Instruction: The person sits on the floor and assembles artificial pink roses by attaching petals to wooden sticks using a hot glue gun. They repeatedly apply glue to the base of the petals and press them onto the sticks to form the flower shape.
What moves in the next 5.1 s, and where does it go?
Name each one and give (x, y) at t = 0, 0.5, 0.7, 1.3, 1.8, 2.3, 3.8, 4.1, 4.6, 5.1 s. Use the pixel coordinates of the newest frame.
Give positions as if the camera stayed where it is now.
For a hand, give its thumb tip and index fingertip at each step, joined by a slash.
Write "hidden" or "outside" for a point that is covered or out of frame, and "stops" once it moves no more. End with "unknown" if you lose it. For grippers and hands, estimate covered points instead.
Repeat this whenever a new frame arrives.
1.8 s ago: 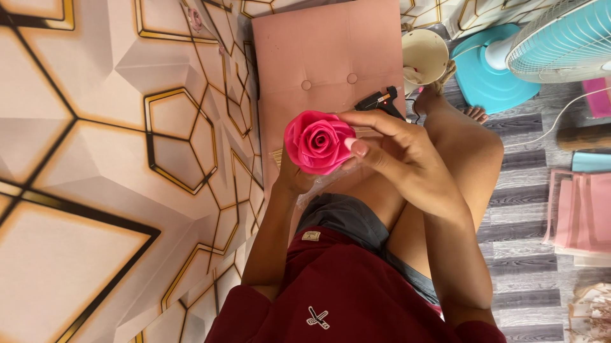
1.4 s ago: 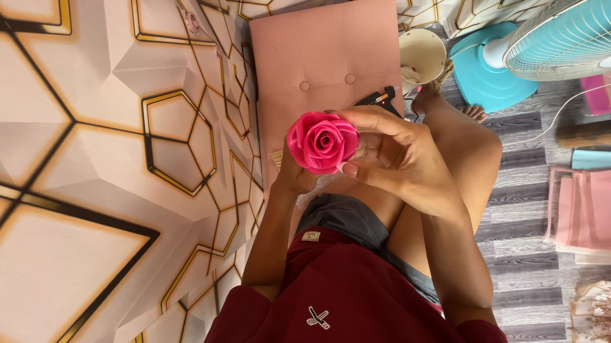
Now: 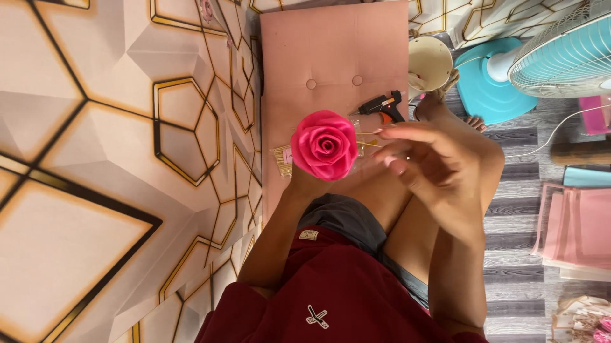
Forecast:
pink artificial rose on a wooden stick: (325, 146) (356, 139) (362, 139) (352, 158) (350, 169) (355, 169) (365, 174) (369, 178) (366, 184) (365, 190)
left hand: (365, 149)/(365, 145) (373, 154)/(373, 152) (367, 164)/(366, 157) (346, 160)/(343, 178) (355, 171)/(349, 173) (351, 176)/(344, 181) (360, 187)/(355, 191) (365, 194)/(361, 206) (358, 198)/(351, 209) (352, 197)/(347, 207)
right hand: (383, 168)/(384, 130) (354, 130)/(341, 114) (366, 123)/(349, 113) (363, 142)/(344, 131) (356, 160)/(339, 144) (381, 211)/(387, 190) (376, 206)/(394, 117) (374, 195)/(377, 137) (379, 203)/(395, 180) (377, 204)/(393, 200)

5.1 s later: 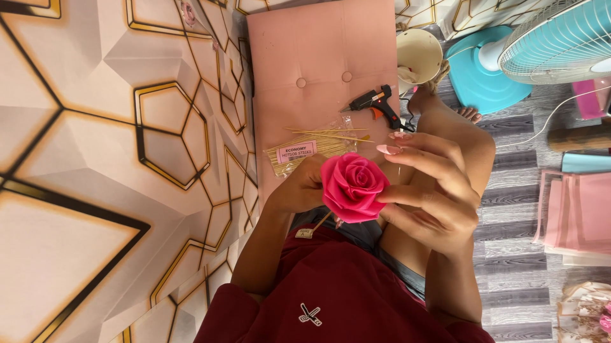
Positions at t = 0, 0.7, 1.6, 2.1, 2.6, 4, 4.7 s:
pink artificial rose on a wooden stick: (354, 187) (360, 197) (362, 203) (365, 192) (371, 145) (370, 142) (374, 178)
left hand: (342, 194)/(339, 205) (346, 202)/(342, 211) (348, 207)/(341, 216) (353, 207)/(344, 212) (361, 164)/(357, 171) (359, 151)/(347, 164) (370, 182)/(372, 158)
right hand: (364, 200)/(379, 195) (378, 212)/(378, 213) (381, 218)/(387, 222) (388, 215)/(391, 206) (358, 166)/(383, 155) (370, 158)/(369, 158) (468, 192)/(468, 181)

